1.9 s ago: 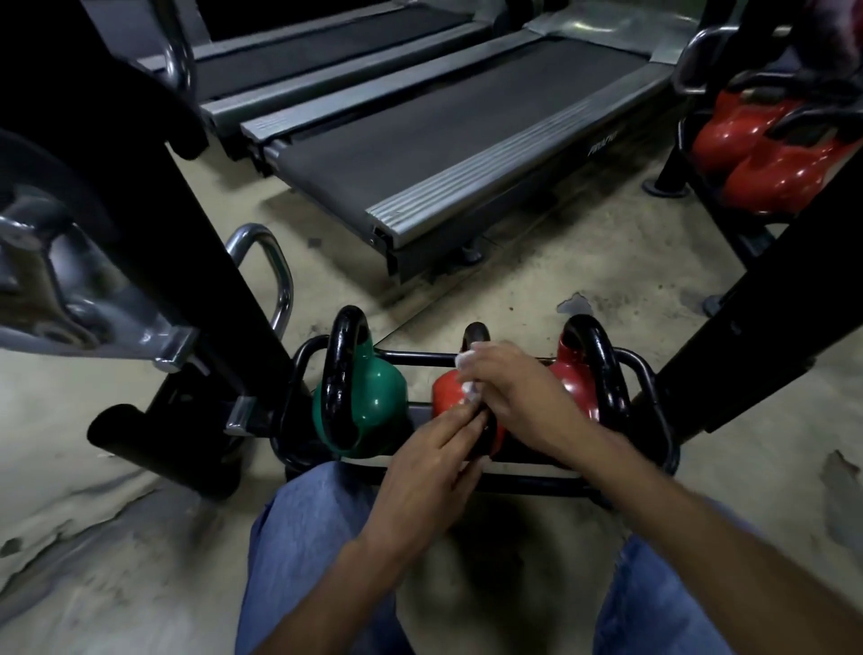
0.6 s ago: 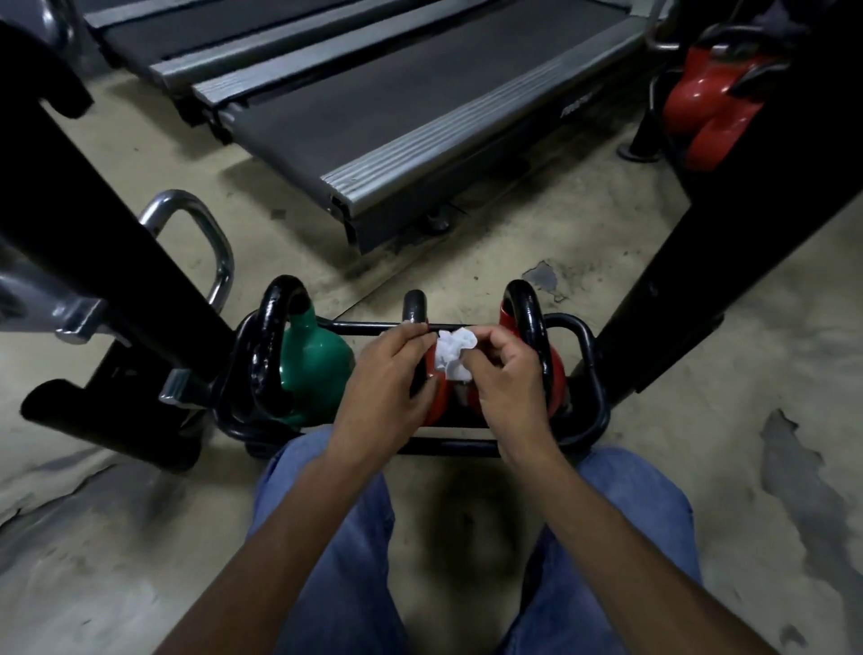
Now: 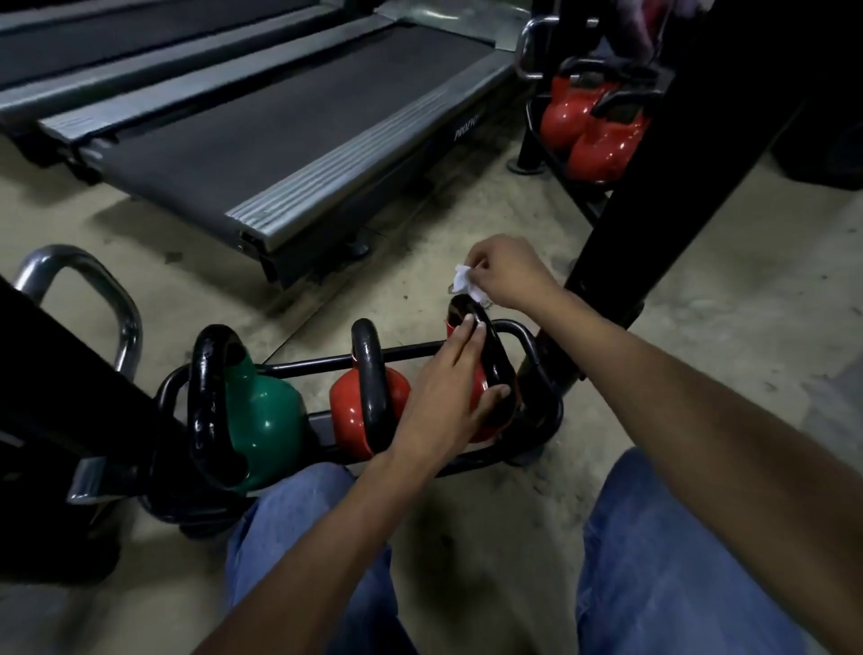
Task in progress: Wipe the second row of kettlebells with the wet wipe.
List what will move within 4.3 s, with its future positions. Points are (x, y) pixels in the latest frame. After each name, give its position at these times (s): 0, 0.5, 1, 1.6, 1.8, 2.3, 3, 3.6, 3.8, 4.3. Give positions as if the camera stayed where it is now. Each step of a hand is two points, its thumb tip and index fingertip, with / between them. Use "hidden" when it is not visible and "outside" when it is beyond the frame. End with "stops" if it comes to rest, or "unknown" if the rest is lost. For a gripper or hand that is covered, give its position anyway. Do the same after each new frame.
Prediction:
white wet wipe: (467, 284) (452, 323) (449, 315) (447, 318) (448, 318) (450, 319) (452, 319) (475, 311) (479, 315) (486, 309)
left hand: (504, 382)/(482, 317) (507, 383)/(484, 317) (502, 387)/(483, 319) (505, 384)/(478, 334) (503, 385)/(475, 333) (503, 389)/(473, 332) (502, 391)/(473, 334) (503, 393)/(473, 338) (501, 396)/(474, 342) (499, 398)/(471, 345)
right hand: (466, 270)/(469, 282) (448, 309)/(451, 311) (468, 314)/(450, 322) (448, 308)/(454, 314) (453, 313)/(453, 313) (445, 303)/(443, 305) (473, 324)/(448, 320) (476, 311)/(475, 315) (485, 309)/(469, 314) (484, 316)/(468, 326)

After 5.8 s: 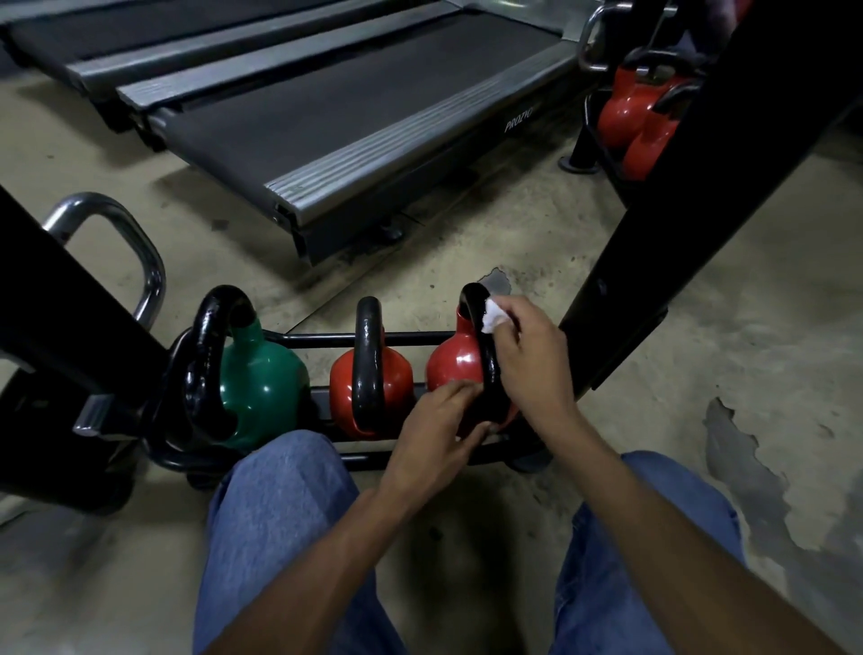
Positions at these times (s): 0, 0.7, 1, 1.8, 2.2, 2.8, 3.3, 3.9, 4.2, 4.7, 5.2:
white wet wipe: (494, 316) (486, 348) (508, 330) (477, 356) (503, 358) (515, 380) (498, 374) (478, 367) (502, 397) (504, 405) (507, 412)
left hand: (493, 422)/(487, 382) (483, 423)/(490, 374) (490, 424)/(483, 371) (478, 424)/(475, 357) (483, 423)/(467, 351) (483, 424)/(467, 352) (474, 422)/(472, 357) (486, 424)/(482, 358) (478, 429)/(469, 352) stops
right hand: (500, 316)/(487, 307) (486, 366)/(478, 352) (511, 330)/(495, 356) (481, 402)/(471, 380) (508, 368)/(508, 355) (519, 380)/(513, 371) (473, 406)/(478, 389) (510, 362)/(485, 351) (507, 399)/(507, 389) (493, 404)/(489, 394) (522, 418)/(516, 418)

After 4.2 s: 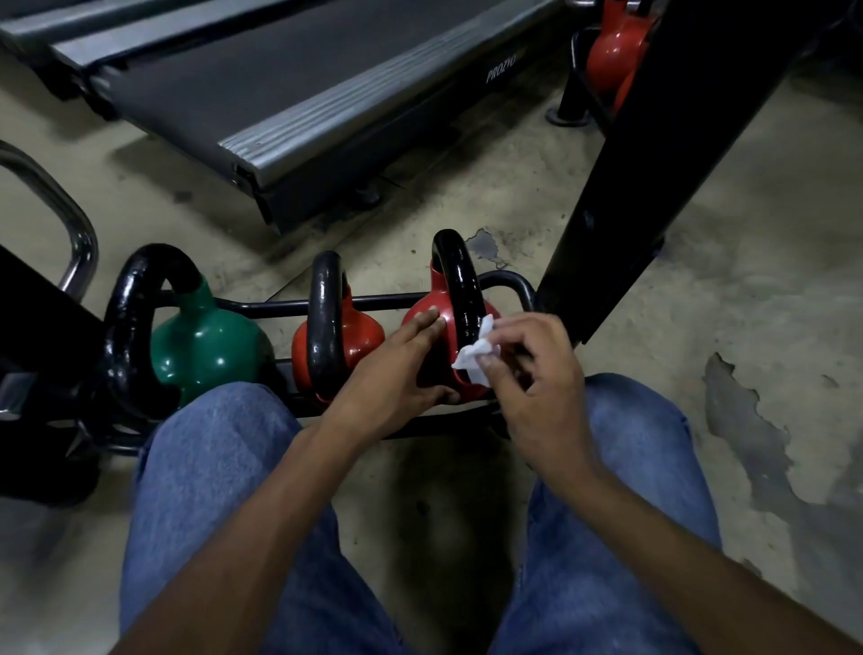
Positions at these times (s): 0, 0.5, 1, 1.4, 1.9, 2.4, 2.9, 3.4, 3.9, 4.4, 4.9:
white wet wipe: (476, 352) (480, 362) (484, 370) (451, 344) (479, 376) (475, 378) (471, 379) (449, 306) (475, 258) (443, 224) (439, 236)
right hand: (482, 354)/(481, 343) (467, 362)/(465, 352) (502, 376)/(494, 376) (474, 343)/(450, 337) (479, 377)/(481, 367) (458, 359)/(472, 349) (499, 372)/(483, 364) (482, 310)/(453, 302) (464, 275)/(454, 270) (440, 231)/(437, 240) (424, 253)/(417, 258)

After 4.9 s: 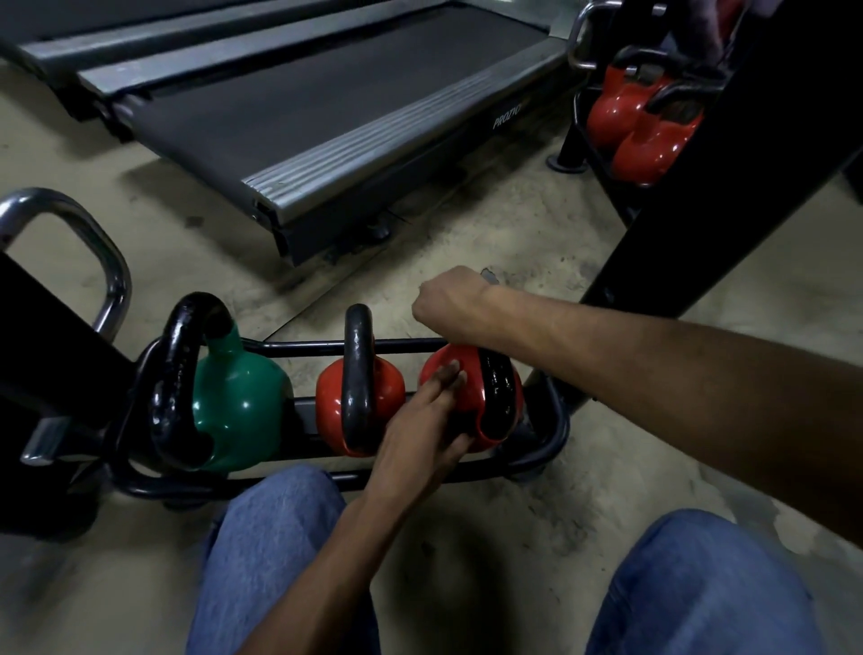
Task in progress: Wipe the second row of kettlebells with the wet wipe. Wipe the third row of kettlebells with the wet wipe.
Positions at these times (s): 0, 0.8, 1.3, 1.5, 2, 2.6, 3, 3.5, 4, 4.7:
white wet wipe: (465, 294) (458, 312) (488, 382) (515, 390) (612, 510) hidden hidden hidden hidden hidden
left hand: (469, 433)/(463, 362) (475, 433)/(462, 363) (491, 438)/(478, 373) (480, 442)/(476, 371) (571, 478)/(591, 485) unknown
right hand: (450, 310)/(442, 312) (475, 318)/(450, 327) (506, 370)/(482, 382) (512, 369)/(505, 399) (617, 502)/(606, 487) unknown

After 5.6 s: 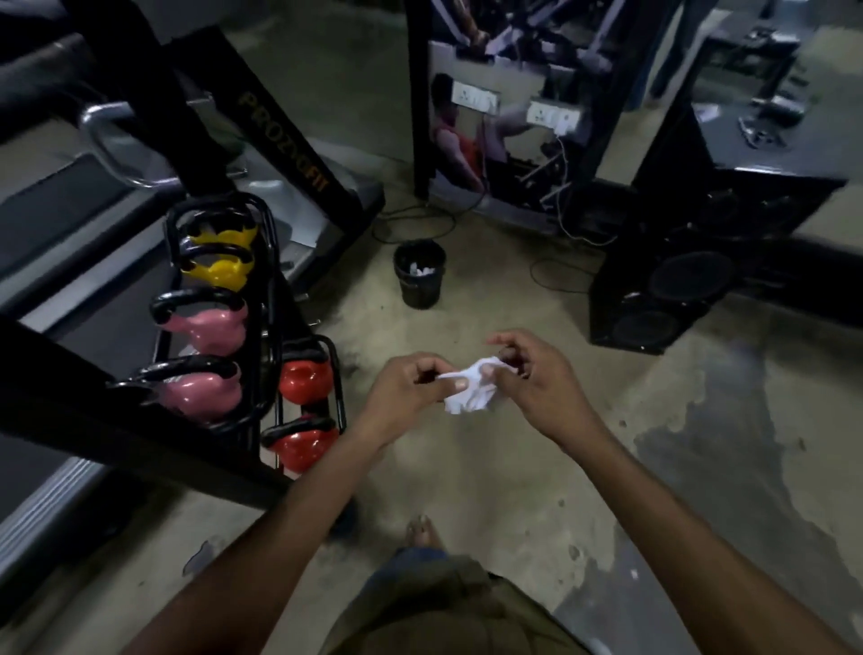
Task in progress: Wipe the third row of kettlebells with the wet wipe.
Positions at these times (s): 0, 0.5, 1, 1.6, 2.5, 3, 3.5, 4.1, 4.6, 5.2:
white wet wipe: (475, 385) (397, 261) (320, 249) (158, 299) (132, 359) (123, 368) (133, 366) (159, 383) (124, 377) (159, 394)
left hand: (462, 383)/(457, 382) (385, 264)/(387, 263) (308, 258)/(294, 255) (233, 332)/(158, 344) (221, 371)/(145, 351) (215, 374)/(149, 353) (227, 365)/(154, 363) (223, 358)/(160, 370) (225, 357)/(157, 370) (225, 360)/(165, 378)
right hand: (489, 368)/(489, 345) (391, 264)/(386, 258) (326, 247)/(314, 243) (170, 292)/(146, 300) (134, 360)/(149, 366) (125, 361)/(129, 379) (140, 365)/(129, 378) (166, 364)/(162, 381) (129, 379)/(140, 383) (165, 374)/(166, 396)

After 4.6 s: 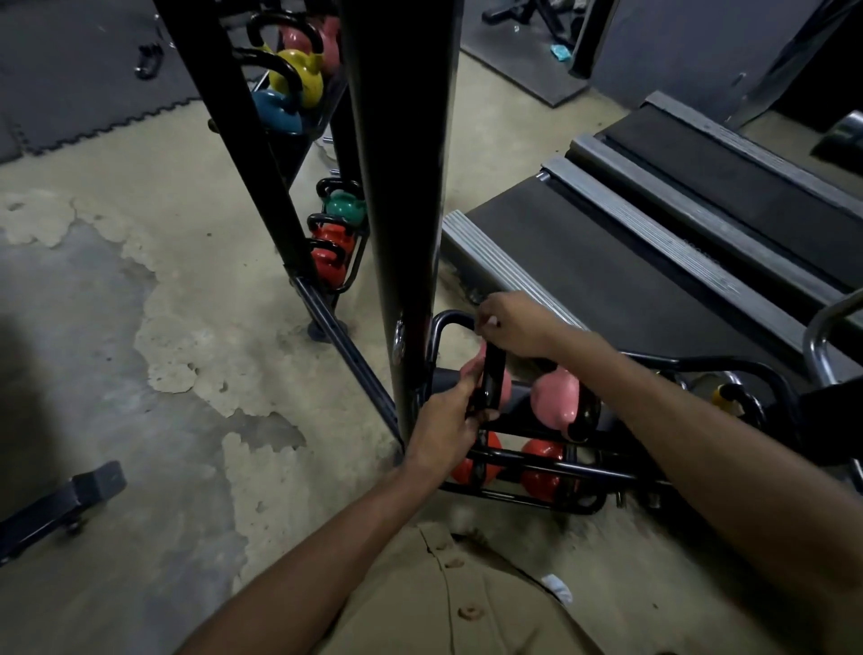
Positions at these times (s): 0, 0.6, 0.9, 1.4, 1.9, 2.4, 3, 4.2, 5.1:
white wet wipe: (491, 321) (476, 346) (505, 350) (504, 376) (500, 345) (495, 368) (498, 354) (478, 393) (487, 389)
left hand: (489, 411)/(482, 349) (489, 410)/(477, 355) (490, 410)/(479, 359) (488, 418)/(491, 397) (478, 417)/(486, 403) (486, 416)/(487, 402) (474, 353)/(493, 326) (494, 352)/(508, 332) (488, 358)/(504, 334)
right hand: (487, 325)/(485, 333) (491, 353)/(477, 351) (503, 354)/(504, 351) (505, 374)/(503, 369) (499, 349)/(497, 345) (501, 382)/(497, 372) (494, 370)/(491, 360) (488, 421)/(477, 402) (486, 403)/(479, 387)

